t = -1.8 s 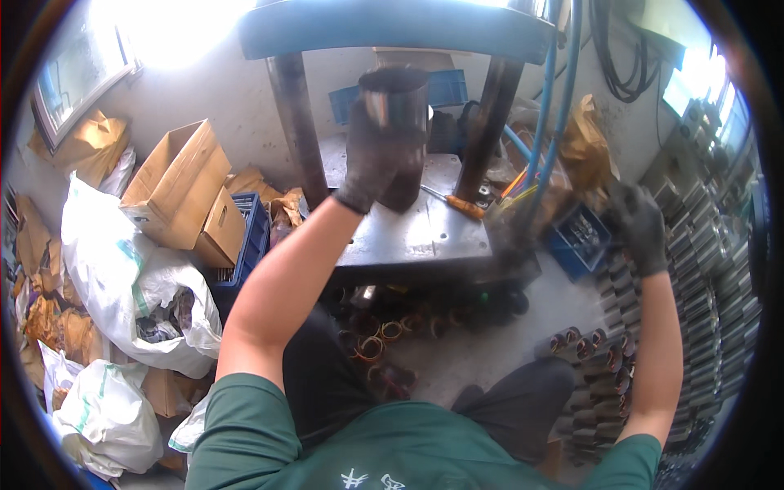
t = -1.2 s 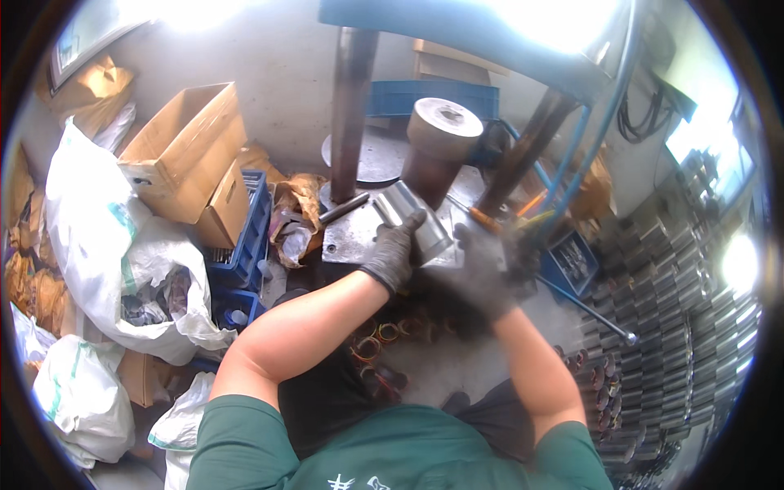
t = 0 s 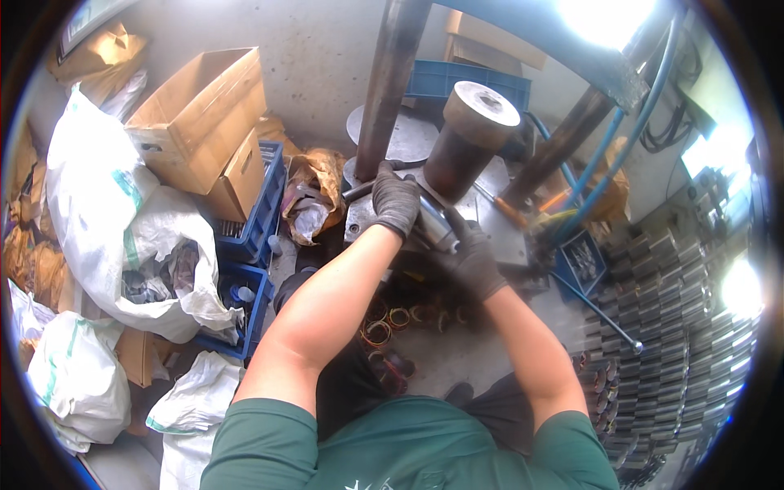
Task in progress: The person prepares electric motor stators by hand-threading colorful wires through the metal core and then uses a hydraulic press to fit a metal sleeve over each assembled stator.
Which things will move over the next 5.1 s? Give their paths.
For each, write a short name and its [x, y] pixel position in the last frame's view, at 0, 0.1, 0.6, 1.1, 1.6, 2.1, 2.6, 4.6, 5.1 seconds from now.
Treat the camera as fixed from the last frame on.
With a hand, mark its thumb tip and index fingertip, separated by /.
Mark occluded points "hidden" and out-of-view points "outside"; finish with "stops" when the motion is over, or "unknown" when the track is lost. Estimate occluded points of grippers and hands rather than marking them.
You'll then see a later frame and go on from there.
shiny steel motor sleeve: [425, 218] [425, 219] [417, 208] [421, 214] [467, 242] [467, 345] [573, 367] hidden hidden
dull grey metal pressing tube: [448, 243] [449, 246] [458, 266] [520, 105] [502, 99] stops
left hand: [412, 177]/[400, 168] [411, 171]/[400, 163] [406, 162]/[396, 163] [410, 165]/[403, 165] [483, 212]/[490, 199] [506, 318]/[535, 291] [409, 215]/[393, 184] [427, 249]/[428, 217] [439, 223]/[431, 212]
right hand: [429, 257]/[449, 211] [429, 259]/[448, 212] [451, 283]/[474, 252] [504, 125]/[526, 99] [506, 199]/[523, 178] [492, 364]/[484, 344] [591, 390]/[579, 378] [607, 398]/[607, 387] [454, 358]/[449, 348]

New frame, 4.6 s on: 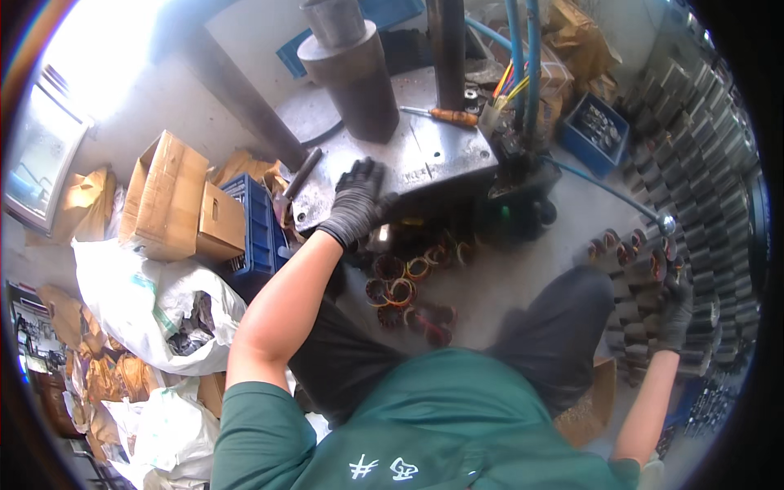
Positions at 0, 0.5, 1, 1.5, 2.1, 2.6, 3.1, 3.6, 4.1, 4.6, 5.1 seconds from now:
motor stator with colored wires: hidden hidden hidden [466, 230] [467, 184] [470, 182] [467, 177] [473, 181] [470, 189] [460, 190] [460, 197]
left hand: [392, 197]/[380, 165] [385, 167]/[376, 160] [387, 165]/[382, 154] [419, 190]/[431, 168] [473, 206]/[454, 154] [462, 194]/[444, 158] [442, 176]/[442, 156] [467, 193]/[474, 179] [473, 204]/[453, 164] [457, 192]/[440, 169] [458, 195]/[444, 172]
right hand: [676, 287]/[673, 272] [473, 292]/[469, 282] [418, 314]/[416, 299] [481, 214]/[464, 201] [457, 205]/[453, 173] [470, 189]/[462, 170] [484, 179]/[466, 159] [494, 175]/[469, 168] [475, 197]/[470, 170] [461, 204]/[455, 172] [463, 201]/[456, 174]

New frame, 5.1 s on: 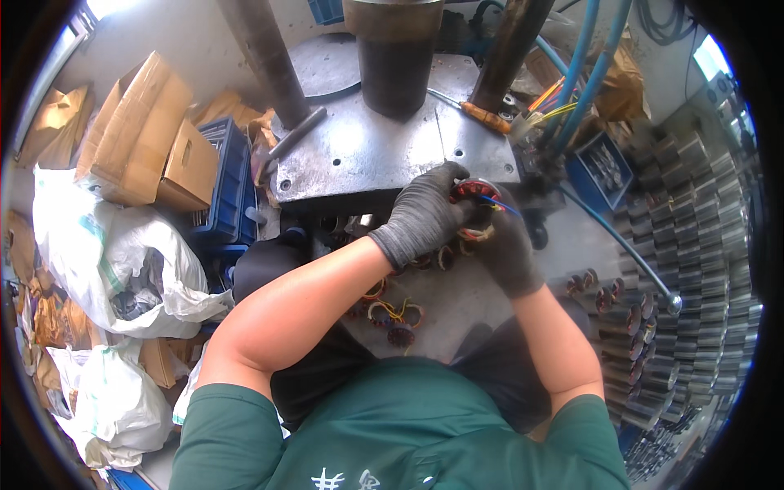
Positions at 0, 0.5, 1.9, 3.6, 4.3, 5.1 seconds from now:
motor stator with colored wires: [474, 208] [475, 207] [386, 113] [463, 192] [474, 209] [460, 189]
left hand: [470, 205]/[459, 175] [472, 202]/[462, 179] [369, 107]/[397, 94] [482, 242]/[463, 149] [464, 237]/[472, 166] [476, 232]/[453, 153]
right hand: [484, 218]/[477, 183] [472, 219]/[476, 184] [463, 181]/[454, 143] [535, 219]/[525, 205] [484, 200]/[494, 191] [487, 207]/[504, 208]

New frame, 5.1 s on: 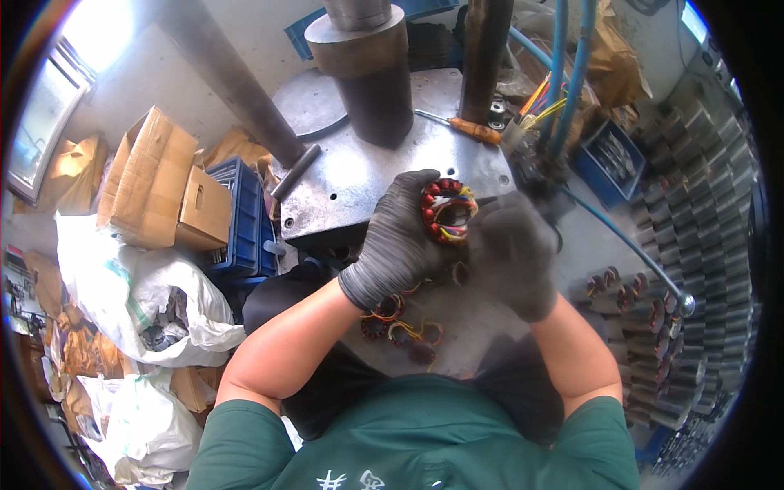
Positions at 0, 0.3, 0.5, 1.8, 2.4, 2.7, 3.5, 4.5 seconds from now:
motor stator with colored wires: [450, 211] [430, 200] [437, 211] [462, 241] [455, 235] [455, 237] [447, 220] [457, 232]
thin metal rod: hidden hidden [498, 244] [516, 233] [512, 246] [501, 251] [498, 239] [499, 251]
left hand: [471, 251]/[438, 175] [456, 249]/[409, 152] [461, 268]/[423, 162] [469, 292]/[467, 204] [464, 286]/[457, 191] [464, 282]/[457, 194] [468, 263]/[433, 180] [466, 270]/[458, 190]
right hand: [474, 227]/[487, 227] [542, 242]/[517, 218] [513, 280]/[498, 258] [515, 244]/[512, 233] [516, 259]/[509, 251] [498, 264]/[497, 255] [505, 252]/[499, 245] [501, 257]/[490, 255]

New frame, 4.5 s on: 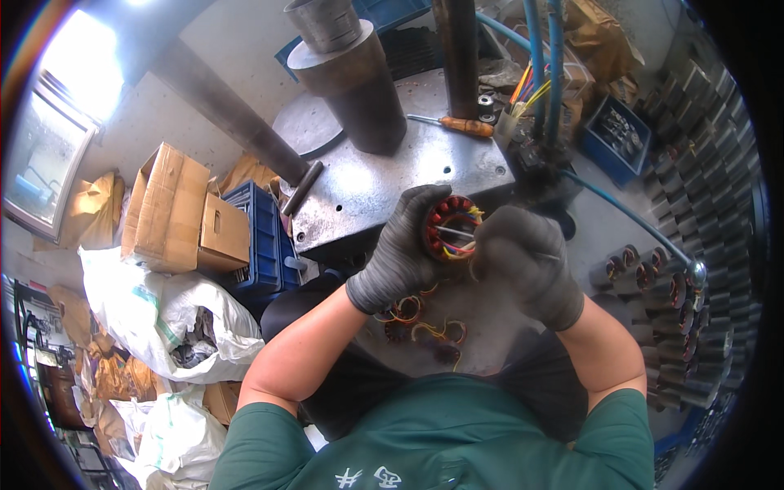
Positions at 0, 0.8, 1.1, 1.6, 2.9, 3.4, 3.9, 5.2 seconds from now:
motor stator with colored wires: [454, 228] [447, 219] [447, 221] [404, 189] [337, 157] [354, 157] [375, 158] [393, 158]
thin metal rod: [490, 240] [504, 231] [502, 236] [505, 157] hidden [399, 217] [397, 196] [413, 194]
left hand: [469, 264]/[449, 187] [463, 253]/[436, 179] [464, 257]/[433, 178] [363, 201]/[414, 168] [287, 170]/[368, 138] [298, 170]/[387, 143] [311, 164]/[402, 141] [333, 156]/[403, 151]
right hand: [492, 246]/[482, 246] [510, 238]/[500, 235] [510, 245]/[496, 241] [524, 180]/[509, 168] [470, 181]/[461, 169] [436, 244]/[410, 223] [411, 208]/[397, 197] [405, 193]/[388, 180]

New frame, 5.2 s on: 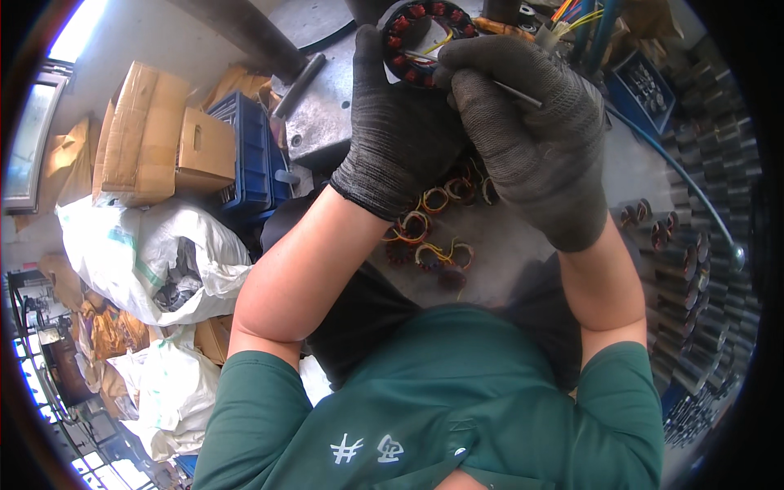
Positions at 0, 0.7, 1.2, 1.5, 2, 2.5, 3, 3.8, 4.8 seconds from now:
motor stator with colored wires: [429, 43] [434, 47] [433, 46] [361, 42] [368, 30] [376, 29] [369, 30] [401, 24] [385, 36]
thin metal rod: [478, 76] [437, 65] [439, 81] [453, 99] hidden hidden hidden hidden [487, 54]
left hand: [351, 30]/[437, 41] [367, 24]/[456, 40] [367, 22]/[445, 28] [301, 46]/[378, 29] [306, 38]/[407, 19] [303, 36]/[417, 20] [302, 38]/[420, 21] [328, 27]/[447, 20] [305, 49]/[422, 24]
right hand: [466, 73]/[444, 52] [458, 86]/[447, 68] [458, 119]/[447, 92] [490, 147]/[479, 134] [493, 98]/[484, 81] [484, 107]/[483, 87] [491, 135]/[487, 114] [489, 118]/[471, 94] [527, 93]/[534, 67]

